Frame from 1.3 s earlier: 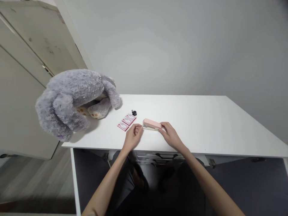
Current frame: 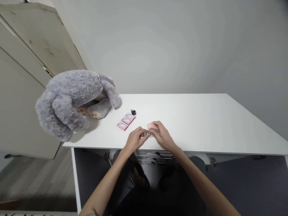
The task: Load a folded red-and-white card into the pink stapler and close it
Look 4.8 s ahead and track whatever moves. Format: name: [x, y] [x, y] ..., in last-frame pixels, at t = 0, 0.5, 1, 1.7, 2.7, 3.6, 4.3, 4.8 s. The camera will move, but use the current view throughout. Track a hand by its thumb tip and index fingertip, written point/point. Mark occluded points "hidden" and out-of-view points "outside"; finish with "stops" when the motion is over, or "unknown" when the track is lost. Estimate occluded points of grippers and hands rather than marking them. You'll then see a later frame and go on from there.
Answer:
pink stapler: [152, 128] [157, 131] [161, 132] stops
small red-and-white staple box: [122, 125] [122, 125] [122, 125] [124, 125] [137, 134] [139, 135] [143, 135] [143, 134]
left hand: [150, 135]/[150, 134] [150, 135]/[150, 132] [148, 132]/[147, 129] [132, 127]/[128, 122] [139, 142]/[130, 125] [137, 139]/[129, 131] [139, 139]/[138, 131] [137, 136]/[141, 130]
right hand: [151, 130]/[151, 125] [166, 127]/[165, 123] [175, 134]/[175, 129] [174, 135]/[173, 129] [143, 141]/[142, 138] [147, 139]/[147, 137] [149, 135]/[147, 135] [151, 136]/[148, 136]

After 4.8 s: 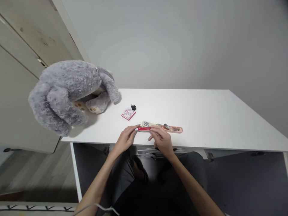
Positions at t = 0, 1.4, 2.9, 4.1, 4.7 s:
small red-and-white staple box: [144, 129] [144, 132] [124, 121] stops
left hand: [137, 132]/[141, 126] [141, 135]/[140, 134] [151, 135]/[153, 130] [150, 126]/[151, 120] [150, 129]/[152, 123]
right hand: [151, 131]/[148, 132] [150, 132]/[151, 126] [153, 132]/[152, 135] [174, 125]/[172, 125] [170, 124]/[167, 124]

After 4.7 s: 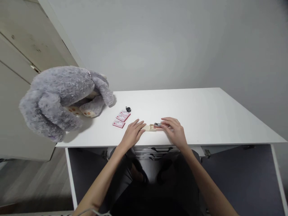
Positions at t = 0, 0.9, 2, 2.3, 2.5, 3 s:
pink stapler: [155, 127] [155, 127] [156, 128] [154, 127] [151, 127] [146, 125]
right hand: [162, 125]/[161, 124] [161, 124]/[160, 124] [169, 128]/[171, 123] [161, 124]/[164, 118] [152, 123]/[153, 118] [142, 127]/[140, 121]

